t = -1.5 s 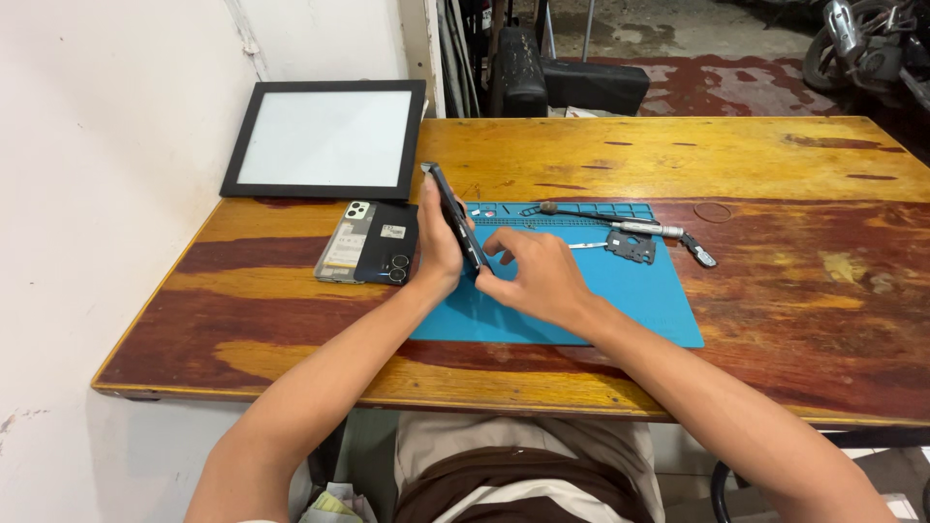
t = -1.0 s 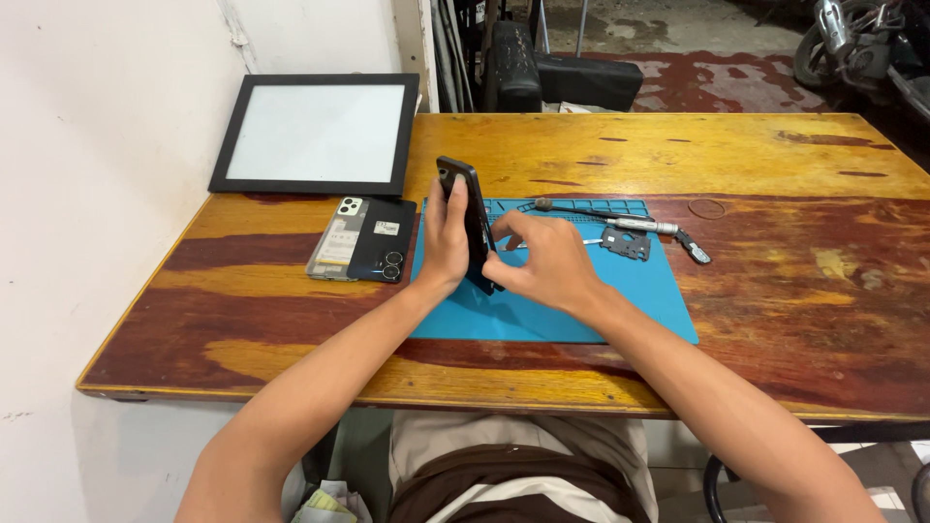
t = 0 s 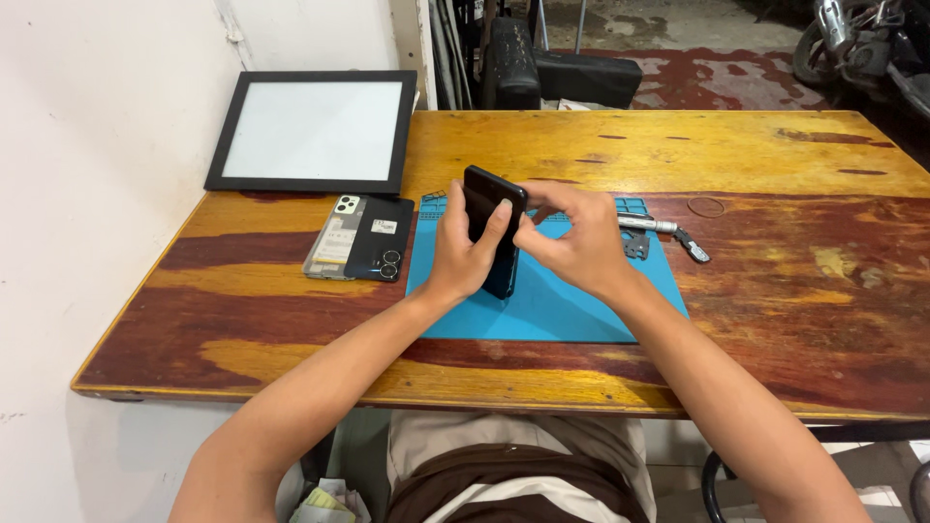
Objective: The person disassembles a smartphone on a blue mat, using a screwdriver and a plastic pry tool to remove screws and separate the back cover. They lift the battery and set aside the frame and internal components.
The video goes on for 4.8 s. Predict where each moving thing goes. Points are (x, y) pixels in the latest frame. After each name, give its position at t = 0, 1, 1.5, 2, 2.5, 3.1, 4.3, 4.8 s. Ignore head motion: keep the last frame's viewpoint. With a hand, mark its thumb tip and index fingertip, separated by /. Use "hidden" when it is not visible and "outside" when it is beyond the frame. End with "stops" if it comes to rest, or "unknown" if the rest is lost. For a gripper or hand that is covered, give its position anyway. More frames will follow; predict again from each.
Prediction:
smartphone body with exposed battery: (494, 230) (450, 227) (449, 222) (460, 224) (472, 252) (475, 301) (489, 307) (491, 299)
black plastic phone midframe: (510, 235) (479, 202) (486, 196) (522, 178) (538, 173) (539, 180) (532, 187) (509, 212)
left hand: (507, 208)/(492, 197) (453, 205)/(456, 198) (438, 191)/(479, 196) (446, 193)/(476, 190) (486, 218)/(485, 214) (510, 298)/(522, 273) (527, 305)/(536, 263) (471, 240)/(463, 155)
right hand: (519, 218)/(516, 187) (508, 217)/(516, 208) (515, 215)/(518, 218) (563, 176)/(563, 181) (581, 168)/(579, 175) (581, 169)/(582, 178) (571, 178)/(575, 179) (549, 192)/(548, 198)

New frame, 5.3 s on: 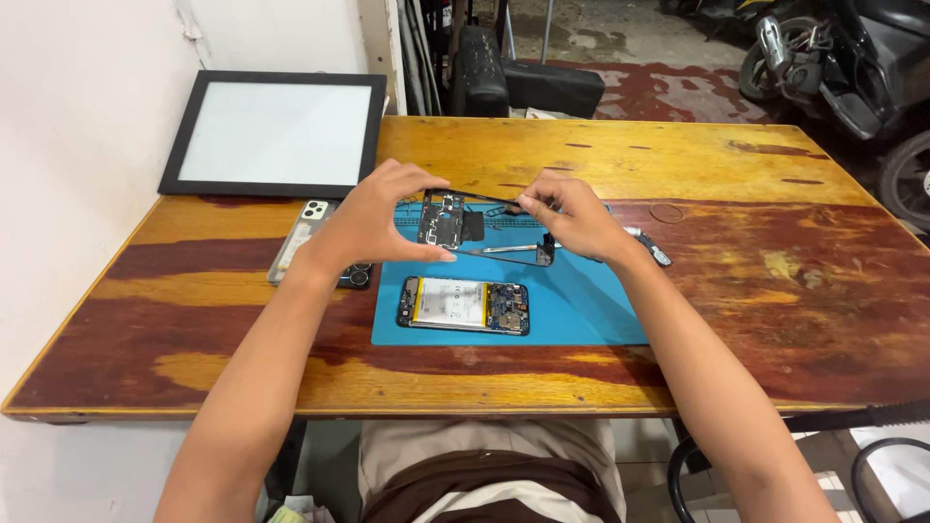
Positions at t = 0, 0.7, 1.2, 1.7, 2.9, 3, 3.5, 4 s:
black plastic phone midframe: (487, 228) (495, 226) (519, 272) stops
left hand: (448, 263)/(445, 187) (459, 248)/(446, 180) (485, 275)/(483, 202) (487, 279)/(486, 202) (490, 285)/(488, 197) stops
right hand: (525, 198)/(521, 205) (577, 172)/(580, 168) (500, 241)/(497, 237) (500, 241)/(497, 237) (496, 239)/(495, 236) stops

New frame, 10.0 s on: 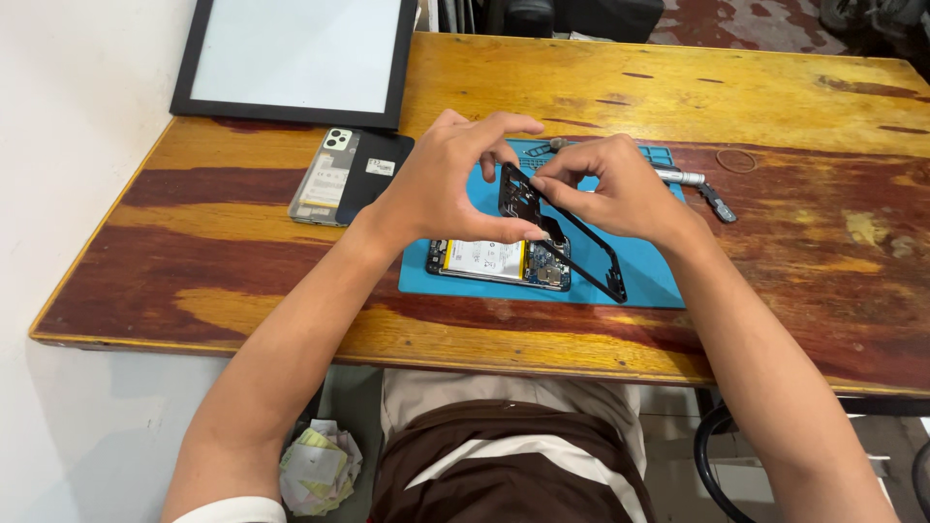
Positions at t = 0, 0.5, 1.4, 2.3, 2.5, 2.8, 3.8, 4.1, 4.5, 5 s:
left hand: (537, 248)/(541, 135) (539, 247)/(543, 140) (539, 247)/(543, 138) (535, 249)/(538, 146) (536, 250)/(537, 147) (535, 248)/(536, 149) (534, 247)/(532, 167) (537, 252)/(534, 166) stops

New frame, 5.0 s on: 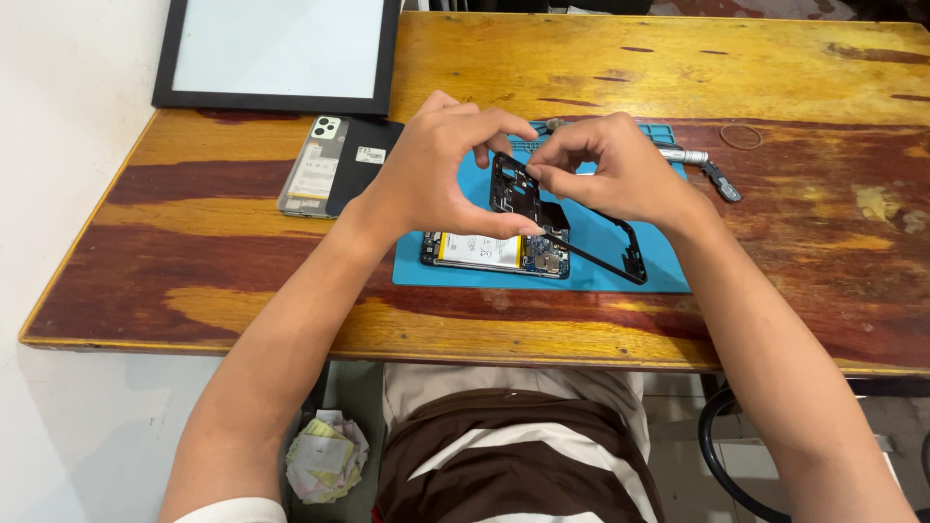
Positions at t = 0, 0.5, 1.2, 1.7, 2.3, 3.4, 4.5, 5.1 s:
right hand: (541, 176)/(533, 174) (538, 174)/(536, 171) (536, 174)/(534, 173) (538, 175)/(537, 173) (532, 175)/(529, 181) (537, 183)/(534, 187) (554, 190)/(548, 189) (551, 192)/(547, 191)

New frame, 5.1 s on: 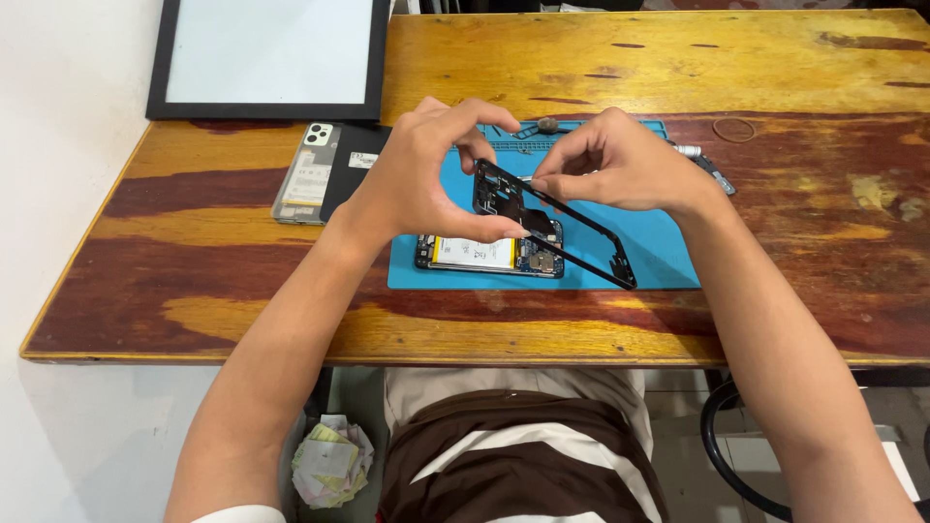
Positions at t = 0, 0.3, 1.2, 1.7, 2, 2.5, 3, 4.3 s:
black plastic phone midframe: (551, 225) (553, 225) (553, 227) (552, 229) (552, 230) (552, 228) (549, 228) (445, 181)
small black cleaning brush: (570, 125) (570, 125) (570, 125) (570, 125) (570, 125) (570, 125) (570, 125) (611, 107)
left hand: (518, 239)/(511, 137) (520, 239)/(513, 138) (521, 241)/(515, 140) (522, 245)/(519, 143) (524, 245)/(520, 144) (525, 242)/(518, 141) (522, 241)/(516, 142) (407, 65)/(465, 100)
right hand: (543, 191)/(539, 190) (541, 188)/(540, 188) (536, 188)/(534, 187) (532, 187)/(519, 181) (528, 186)/(520, 184) (526, 184)/(520, 185) (539, 192)/(531, 188) (608, 123)/(613, 106)

